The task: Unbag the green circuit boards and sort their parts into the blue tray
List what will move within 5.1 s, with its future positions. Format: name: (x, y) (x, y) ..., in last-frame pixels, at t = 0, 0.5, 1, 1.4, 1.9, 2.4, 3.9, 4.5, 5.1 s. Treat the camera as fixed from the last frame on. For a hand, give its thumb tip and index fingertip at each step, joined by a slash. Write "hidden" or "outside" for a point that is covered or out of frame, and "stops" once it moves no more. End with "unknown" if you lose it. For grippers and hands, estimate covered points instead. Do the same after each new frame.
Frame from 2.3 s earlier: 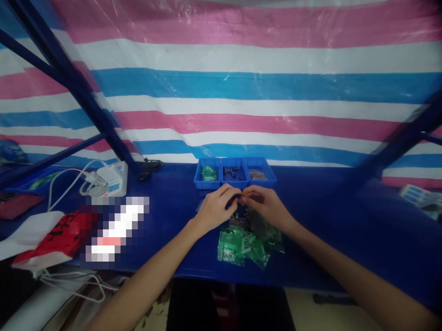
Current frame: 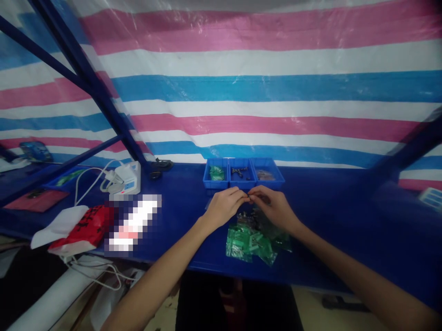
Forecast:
small green circuit board packet: hidden hidden hidden hidden hidden hidden (259, 197) (258, 187) (257, 188)
left hand: (248, 199)/(248, 199) (243, 194)/(246, 188) (238, 193)/(241, 190) (237, 202)/(239, 201) (244, 210)/(246, 211) (243, 202)/(245, 200) (250, 197)/(258, 188) (256, 196)/(256, 181) (253, 192)/(253, 191)
right hand: (252, 196)/(249, 196) (252, 188)/(249, 187) (250, 189)/(242, 185) (252, 208)/(247, 208) (259, 202)/(257, 201) (266, 200)/(265, 201) (263, 186)/(262, 188) (262, 187)/(263, 196) (263, 187)/(264, 198)

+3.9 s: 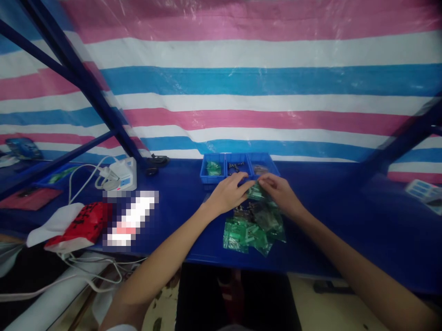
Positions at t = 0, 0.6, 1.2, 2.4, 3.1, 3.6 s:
small green circuit board packet: (255, 191) (254, 182) (252, 183) (240, 167) hidden hidden
left hand: (246, 192)/(254, 183) (252, 191)/(252, 176) (249, 187)/(249, 186) (236, 175)/(233, 160) (234, 177)/(240, 174) (233, 174)/(235, 172)
right hand: (259, 181)/(258, 183) (257, 182)/(259, 190) (259, 182)/(260, 192) (246, 167)/(248, 165) (251, 188)/(247, 191) (255, 184)/(252, 187)

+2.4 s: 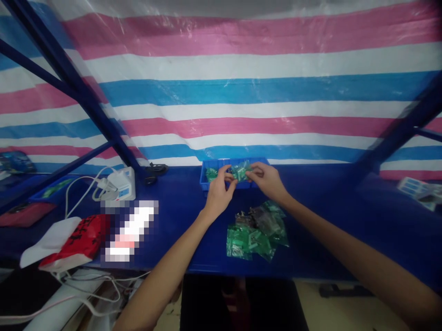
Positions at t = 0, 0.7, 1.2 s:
left hand: (236, 180)/(232, 166) (234, 182)/(240, 179) (232, 179)/(234, 176)
right hand: (245, 172)/(247, 170) (251, 193)/(248, 195) (255, 188)/(252, 191)

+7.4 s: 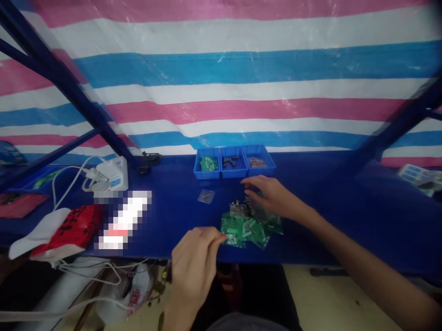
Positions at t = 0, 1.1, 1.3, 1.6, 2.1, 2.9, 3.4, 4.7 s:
small clear plastic bag: (206, 197) (206, 197) (206, 197) (210, 195) (246, 181) (240, 178) (240, 179) (244, 171)
pile of bagged green circuit boards: (249, 227) (243, 209) stops
left hand: (218, 237)/(223, 237) (219, 198)/(218, 185) (204, 197)/(207, 184) (208, 196)/(211, 184) (242, 182)/(245, 176) (238, 175)/(239, 171) (237, 173)/(234, 173) (239, 175)/(238, 177)
right hand: (247, 193)/(241, 185) (242, 197)/(239, 184) (238, 187)/(233, 183) (241, 187)/(234, 184) (245, 183)/(240, 173) (245, 178)/(245, 170) (247, 180)/(242, 175) (247, 174)/(247, 167)

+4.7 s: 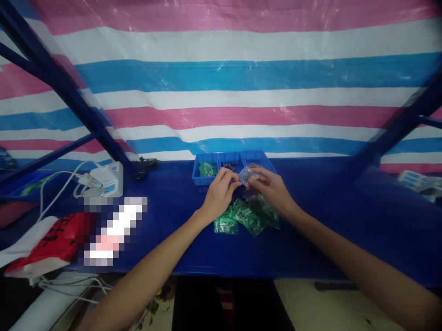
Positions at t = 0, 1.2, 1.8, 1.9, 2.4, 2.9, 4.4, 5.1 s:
small clear plastic bag: (245, 177) (245, 176) (251, 167) (257, 163) (257, 167) stops
left hand: (240, 181)/(238, 183) (243, 187)/(246, 181) (238, 183)/(237, 170) (237, 185)/(239, 176) (239, 195)/(241, 196) (241, 196)/(242, 197) (238, 188)/(240, 185) (239, 189)/(238, 187)
right hand: (248, 180)/(247, 173) (248, 179)/(246, 185) (259, 169)/(253, 167) (263, 166)/(258, 162) (250, 189)/(247, 189) (248, 194)/(245, 194) (246, 189)/(244, 188) (245, 187)/(244, 190)

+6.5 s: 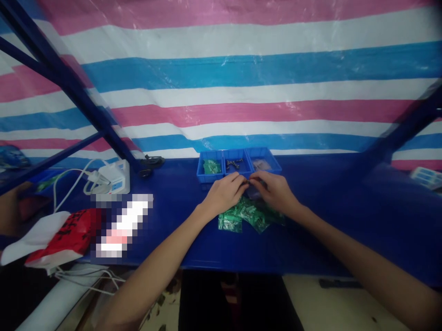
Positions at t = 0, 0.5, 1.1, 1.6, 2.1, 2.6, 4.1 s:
left hand: (247, 186)/(246, 185) (245, 181)/(245, 181) (235, 174)/(237, 170) (149, 215)/(137, 202) (147, 212)/(137, 203) unknown

